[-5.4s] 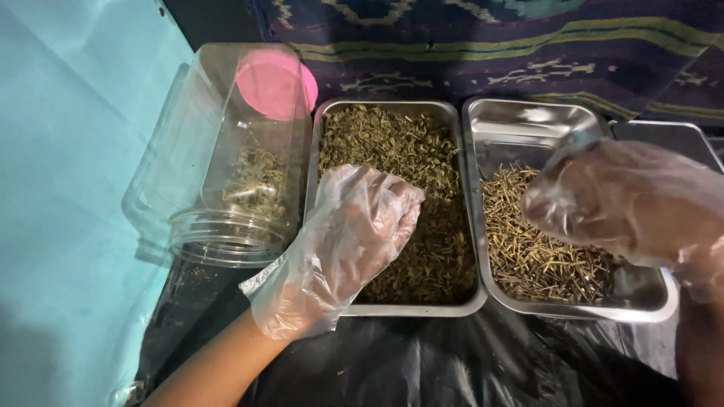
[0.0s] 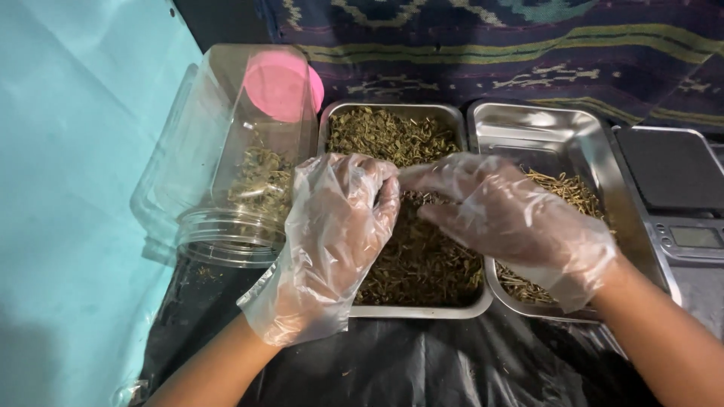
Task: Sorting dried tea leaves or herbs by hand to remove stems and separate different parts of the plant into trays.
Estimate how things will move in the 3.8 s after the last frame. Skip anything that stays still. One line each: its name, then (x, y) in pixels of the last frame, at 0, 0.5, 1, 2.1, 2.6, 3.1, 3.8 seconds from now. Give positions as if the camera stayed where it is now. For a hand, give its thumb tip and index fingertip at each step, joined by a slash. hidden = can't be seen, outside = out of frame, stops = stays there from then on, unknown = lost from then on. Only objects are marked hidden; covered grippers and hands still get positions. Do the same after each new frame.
left hand: (384, 174)/(383, 172) (399, 174)/(406, 172) (404, 180)/(403, 181) (420, 220)/(430, 204) (405, 187)/(407, 179) (407, 190)/(409, 177) (409, 187)/(407, 185)
right hand: (418, 215)/(399, 187) (594, 119)/(464, 173) (560, 175)/(472, 179) (574, 117)/(469, 166) (561, 162)/(545, 165) (499, 186)/(464, 166) (489, 178)/(444, 179)

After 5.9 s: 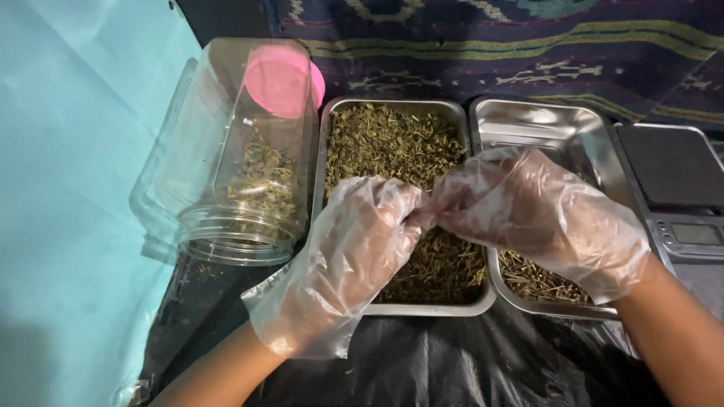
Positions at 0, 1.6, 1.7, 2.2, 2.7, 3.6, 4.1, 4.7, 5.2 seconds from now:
left hand: (424, 221)/(418, 209) (404, 170)/(406, 162) (407, 170)/(407, 166) (404, 163)/(404, 157) (392, 152)/(407, 137) (396, 153)/(407, 139) (401, 156)/(409, 140) (401, 152)/(408, 136) (405, 163)/(415, 151)
right hand: (555, 156)/(463, 171) (456, 205)/(465, 191) (452, 228)/(474, 215) (563, 119)/(451, 156) (402, 255)/(411, 238) (407, 215)/(409, 187) (444, 197)/(420, 191) (599, 128)/(460, 156) (431, 203)/(438, 176)

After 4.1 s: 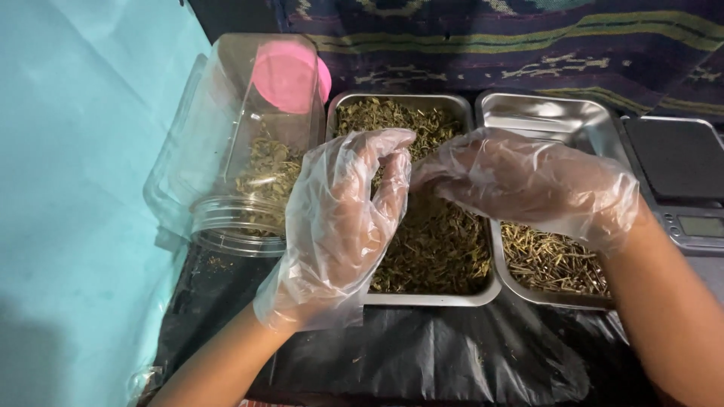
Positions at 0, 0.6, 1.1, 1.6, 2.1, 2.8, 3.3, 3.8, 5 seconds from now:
thin dried stem: hidden hidden hidden hidden hidden hidden (440, 226) (438, 211) hidden
left hand: (401, 152)/(409, 136) (401, 148)/(408, 132) (405, 159)/(415, 147) (410, 171)/(425, 160) (425, 239)/(408, 187) (415, 203)/(413, 194) (426, 218)/(425, 204) (424, 216)/(425, 204) (386, 231)/(413, 199)
right hand: (445, 193)/(421, 187) (602, 124)/(461, 152) (432, 199)/(439, 173) (508, 207)/(485, 190) (461, 197)/(442, 192) (486, 213)/(450, 207) (557, 256)/(468, 191) (484, 213)/(469, 185) (455, 236)/(442, 226)

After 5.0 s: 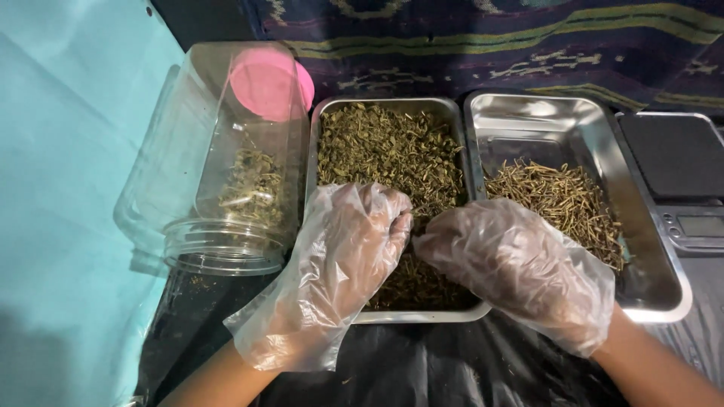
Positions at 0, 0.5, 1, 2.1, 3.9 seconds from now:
left hand: (372, 245)/(399, 212) (432, 239)/(429, 226) (403, 205)/(407, 196) (394, 227)/(414, 199) (401, 204)/(406, 196)
right hand: (439, 255)/(427, 242) (477, 214)/(459, 210) (571, 165)/(529, 178) (465, 240)/(453, 236) (595, 183)/(531, 165)

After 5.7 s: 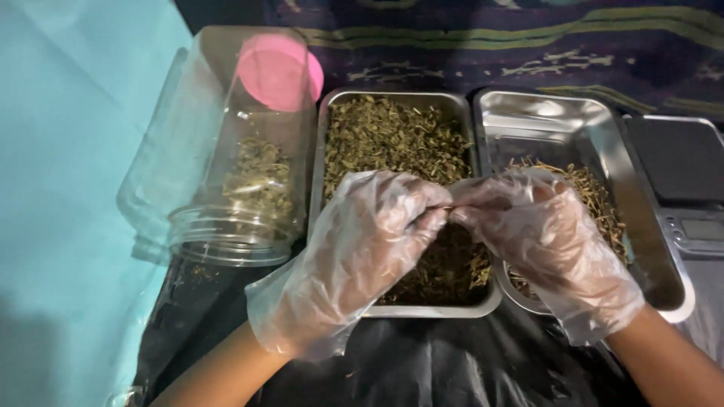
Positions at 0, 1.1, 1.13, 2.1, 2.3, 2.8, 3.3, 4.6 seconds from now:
left hand: (435, 209)/(438, 201) (404, 193)/(415, 183) (405, 192)/(416, 183) (419, 203)/(422, 180) (414, 206)/(424, 204) (420, 208)/(416, 211) (428, 214)/(432, 219) (441, 235)/(450, 218)
right hand: (504, 202)/(477, 194) (516, 198)/(525, 195) (500, 204)/(508, 212) (446, 235)/(428, 240) (453, 234)/(445, 229) (455, 277)/(447, 254) (460, 249)/(451, 236) (492, 204)/(506, 205)

